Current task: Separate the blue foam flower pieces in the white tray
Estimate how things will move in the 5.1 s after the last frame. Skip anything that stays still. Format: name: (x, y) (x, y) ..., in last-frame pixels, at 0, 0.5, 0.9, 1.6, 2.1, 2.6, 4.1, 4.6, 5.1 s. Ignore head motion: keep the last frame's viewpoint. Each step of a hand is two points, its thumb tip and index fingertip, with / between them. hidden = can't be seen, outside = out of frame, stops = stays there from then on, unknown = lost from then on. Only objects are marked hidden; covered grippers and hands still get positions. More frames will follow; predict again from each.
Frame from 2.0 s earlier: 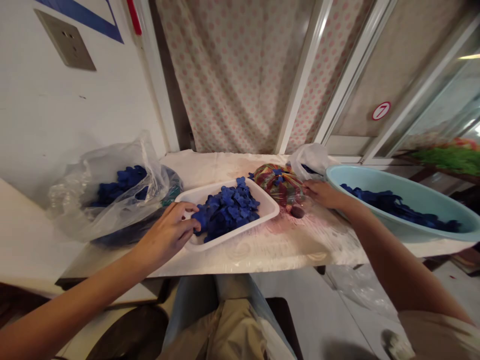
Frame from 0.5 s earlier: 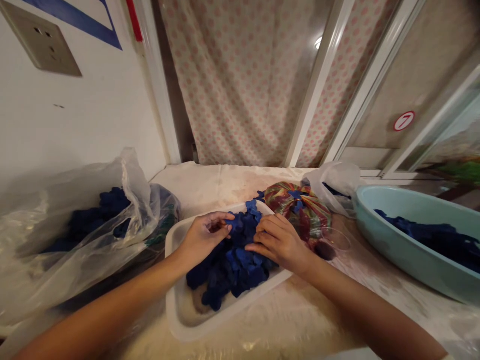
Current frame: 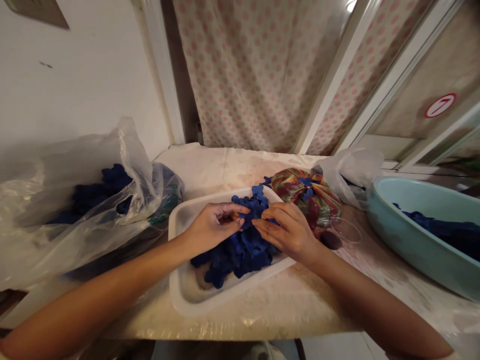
right hand: (259, 225)/(255, 227) (257, 231)/(253, 216) (258, 229)/(264, 231) (257, 232)/(266, 229) (259, 228)/(265, 230) (259, 226)/(258, 226) (264, 226)/(256, 220) (268, 216)/(259, 203) (265, 215)/(280, 230)

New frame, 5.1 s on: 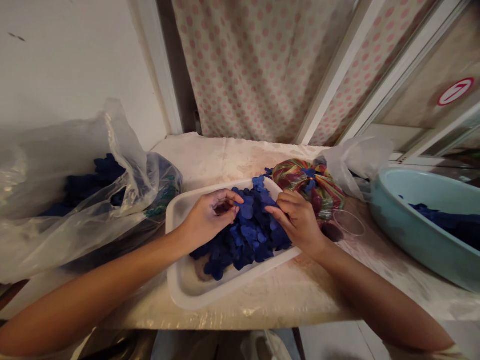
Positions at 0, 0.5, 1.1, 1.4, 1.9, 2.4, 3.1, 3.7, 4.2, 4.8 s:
stack of blue foam flowers: (246, 207) (250, 209) (253, 211) (252, 209) (260, 219) (249, 209) (245, 208) (251, 253) stops
left hand: (241, 208)/(242, 205) (244, 215)/(249, 207) (242, 215)/(247, 206) (244, 217)/(247, 208) (252, 230)/(259, 219) (242, 214)/(244, 207) (237, 209)/(240, 204) (240, 246)/(276, 237) (242, 248)/(263, 251) (243, 251)/(276, 245)
right hand: (266, 208)/(282, 222) (257, 225)/(252, 210) (257, 230)/(269, 225) (259, 223)/(254, 214) (261, 233)/(271, 237) (257, 245)/(275, 236) (269, 209)/(271, 219) (268, 213)/(272, 225) (263, 218)/(269, 231) (267, 216)/(279, 229)

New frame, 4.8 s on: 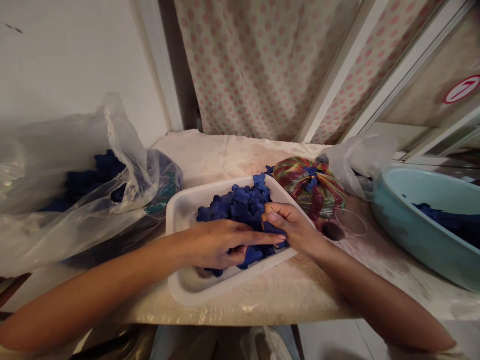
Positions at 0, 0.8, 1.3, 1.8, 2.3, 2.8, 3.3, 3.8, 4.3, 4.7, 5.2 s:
stack of blue foam flowers: (252, 253) (253, 250) (252, 237) (250, 243) (252, 236) (240, 212) (247, 229) (244, 226) (242, 219) (242, 223) (253, 221)
left hand: (244, 249)/(277, 243) (244, 241)/(270, 240) (242, 226)/(265, 208) (245, 234)/(266, 219) (248, 223)/(257, 199) (241, 198)/(237, 183) (249, 214)/(247, 199) (247, 211)/(249, 202) (244, 207)/(246, 198) (248, 212)/(251, 204) (250, 218)/(254, 203)
right hand: (268, 213)/(280, 227) (269, 231)/(257, 224) (268, 196)/(275, 211) (264, 210)/(276, 206) (256, 230)/(255, 218) (262, 221)/(264, 216) (259, 222)/(255, 224) (257, 231)/(254, 223) (278, 195)/(276, 207) (249, 236)/(248, 222) (260, 220)/(267, 225)

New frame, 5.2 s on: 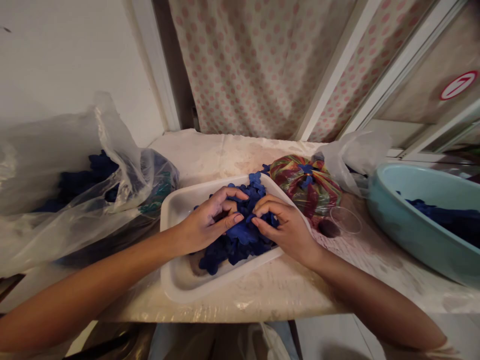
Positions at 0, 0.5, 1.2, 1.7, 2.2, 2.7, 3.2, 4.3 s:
stack of blue foam flowers: (245, 218) (250, 226) (235, 196) (236, 206) (233, 209) (229, 210) (229, 211) hidden
blue foam flower piece: hidden hidden hidden hidden (233, 258) (236, 246) (262, 204) (250, 214)
left hand: (241, 215)/(246, 200) (247, 226)/(246, 218) (231, 196)/(227, 195) (232, 198)/(231, 193) (228, 196)/(235, 196) (225, 199)/(237, 201) (231, 198)/(232, 190) (235, 208)/(237, 219)
right hand: (252, 217)/(258, 222) (255, 214)/(265, 221) (252, 211)/(247, 208) (236, 256)/(248, 248) (238, 253)/(232, 255) (242, 239)/(243, 239) (258, 199)/(261, 219) (250, 210)/(255, 222)

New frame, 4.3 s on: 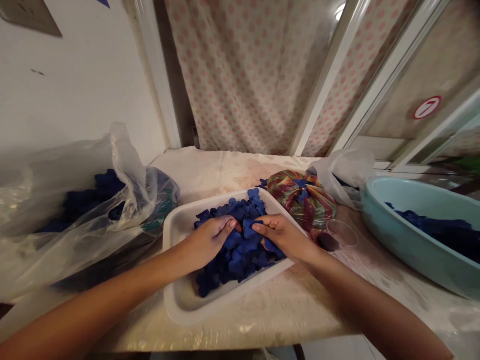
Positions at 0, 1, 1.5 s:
left hand: (237, 223)/(239, 234) (242, 233)/(246, 219) (240, 223)/(242, 218)
right hand: (251, 225)/(257, 237) (261, 212)/(259, 212) (269, 208)/(262, 217)

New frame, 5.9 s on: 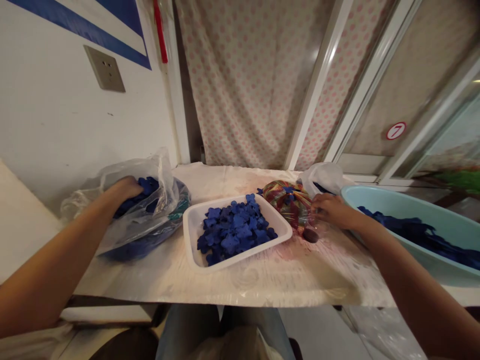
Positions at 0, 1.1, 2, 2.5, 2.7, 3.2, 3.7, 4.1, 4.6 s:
thick stack of blue foam flowers: (143, 187) (242, 199) (237, 198) (241, 200) stops
left hand: (145, 184)/(139, 196) (237, 195)/(238, 193) (234, 197)/(233, 193) (238, 199)/(237, 195) (238, 201)/(238, 197) stops
right hand: (314, 213)/(313, 216) (247, 216)/(244, 203) (249, 214)/(239, 200) (246, 215)/(244, 200) (248, 212)/(242, 201) (251, 209)/(242, 204) (249, 209)/(243, 206) (250, 208)/(245, 206) (251, 210)/(246, 209)

